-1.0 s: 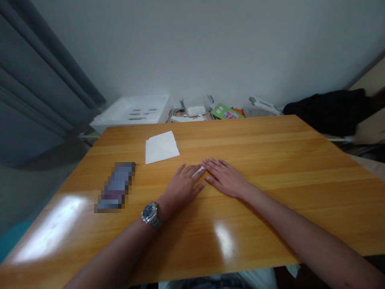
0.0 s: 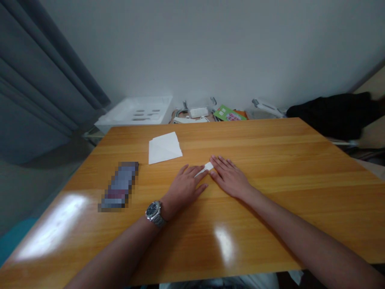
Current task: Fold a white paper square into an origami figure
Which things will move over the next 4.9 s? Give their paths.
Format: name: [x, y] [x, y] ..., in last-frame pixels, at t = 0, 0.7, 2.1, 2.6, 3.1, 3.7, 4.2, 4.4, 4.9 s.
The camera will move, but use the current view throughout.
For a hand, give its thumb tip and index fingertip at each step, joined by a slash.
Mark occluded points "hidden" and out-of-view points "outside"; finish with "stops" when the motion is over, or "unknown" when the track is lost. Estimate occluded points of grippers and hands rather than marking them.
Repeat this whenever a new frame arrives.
small folded white origami paper: [205, 168] [208, 170] [209, 176] [205, 173] [206, 177] [208, 178] [208, 178] [208, 178] [208, 174]
left hand: [207, 185]/[209, 172] [206, 181]/[207, 175] [205, 181]/[208, 178] [206, 181]/[207, 176] [202, 177]/[207, 173] [203, 180]/[207, 175] stops
right hand: [211, 173]/[210, 160] [217, 174]/[212, 169] [217, 172]/[216, 174] [215, 175]/[210, 171] [213, 179]/[207, 175] [212, 179]/[209, 178] stops

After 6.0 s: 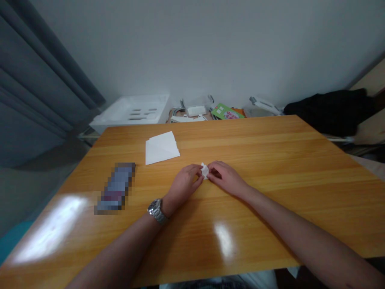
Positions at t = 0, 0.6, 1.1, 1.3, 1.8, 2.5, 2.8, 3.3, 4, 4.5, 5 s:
left hand: [203, 176]/[204, 176] [200, 175]/[197, 174] [199, 175]/[195, 172] [200, 175]/[198, 172] [201, 176]/[203, 171] [203, 180]/[205, 173] [201, 180]/[205, 174] [201, 187]/[206, 175] stops
right hand: [208, 175]/[208, 173] [208, 176]/[207, 173] [208, 179]/[202, 171] [208, 180]/[202, 171] [208, 182]/[202, 173] [211, 178]/[205, 169] [212, 177]/[206, 168] [212, 179]/[206, 167] [211, 179]/[206, 167] [208, 181]/[202, 169] [208, 179]/[203, 166]

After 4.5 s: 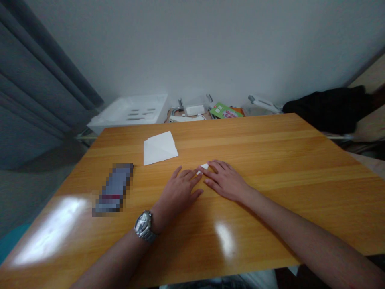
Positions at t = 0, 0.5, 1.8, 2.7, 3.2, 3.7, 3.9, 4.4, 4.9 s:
left hand: [201, 190]/[204, 175] [201, 188]/[203, 176] [200, 181]/[203, 177] [199, 178]/[201, 174] stops
right hand: [207, 181]/[200, 169] [206, 178]/[202, 166] [210, 177]/[204, 173] [209, 178]/[206, 178] [208, 178]/[206, 179] [208, 176]/[206, 177] stops

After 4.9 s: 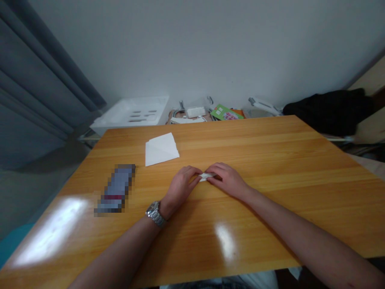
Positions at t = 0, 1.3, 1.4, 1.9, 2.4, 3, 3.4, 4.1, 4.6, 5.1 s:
right hand: [208, 178]/[207, 176] [206, 178]/[207, 179] [207, 178]/[208, 180] [210, 177]/[211, 178] [211, 176]/[211, 179] [213, 176]/[213, 178] [213, 176]/[214, 179] [209, 182]/[206, 180] [210, 176]/[209, 176] [209, 176]/[208, 176]

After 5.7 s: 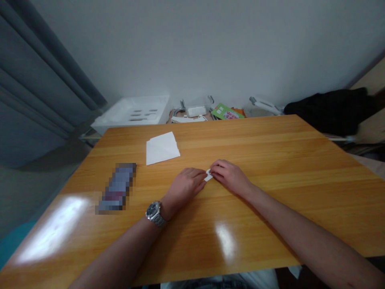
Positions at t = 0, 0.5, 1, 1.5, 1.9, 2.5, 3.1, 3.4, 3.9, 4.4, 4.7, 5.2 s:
left hand: [206, 182]/[209, 177] [209, 191]/[213, 179] [211, 194]/[215, 178] [211, 194]/[215, 179] [211, 196]/[215, 179] [211, 192]/[214, 177] [204, 179]/[208, 172] [204, 177]/[204, 169] [204, 178]/[204, 170] [204, 179]/[202, 170] [204, 179]/[203, 171] [204, 178]/[205, 168]
right hand: [212, 174]/[210, 175] [216, 176]/[210, 176] [217, 178]/[210, 174] [217, 184]/[209, 171] [216, 178]/[209, 166] [217, 173]/[210, 163] [211, 176]/[209, 172] [210, 178]/[208, 173] [209, 178]/[207, 169] [210, 180]/[210, 172] stops

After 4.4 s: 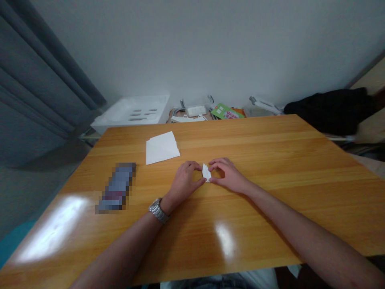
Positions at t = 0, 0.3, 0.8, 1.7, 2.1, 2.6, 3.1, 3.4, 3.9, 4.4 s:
left hand: [204, 179]/[202, 170] [204, 179]/[203, 171] [204, 177]/[205, 168] [204, 178]/[205, 172] [204, 177]/[204, 175] [205, 178]/[205, 178] [207, 183]/[208, 179] [201, 185]/[207, 181] [201, 187]/[207, 180] [208, 195]/[212, 183]
right hand: [210, 179]/[210, 172] [209, 180]/[210, 173] [210, 178]/[209, 172] [211, 177]/[211, 175] [211, 176]/[211, 175] [212, 176]/[211, 178] [212, 180]/[208, 181] [215, 182]/[209, 181] [215, 185]/[207, 180] [216, 184]/[207, 179]

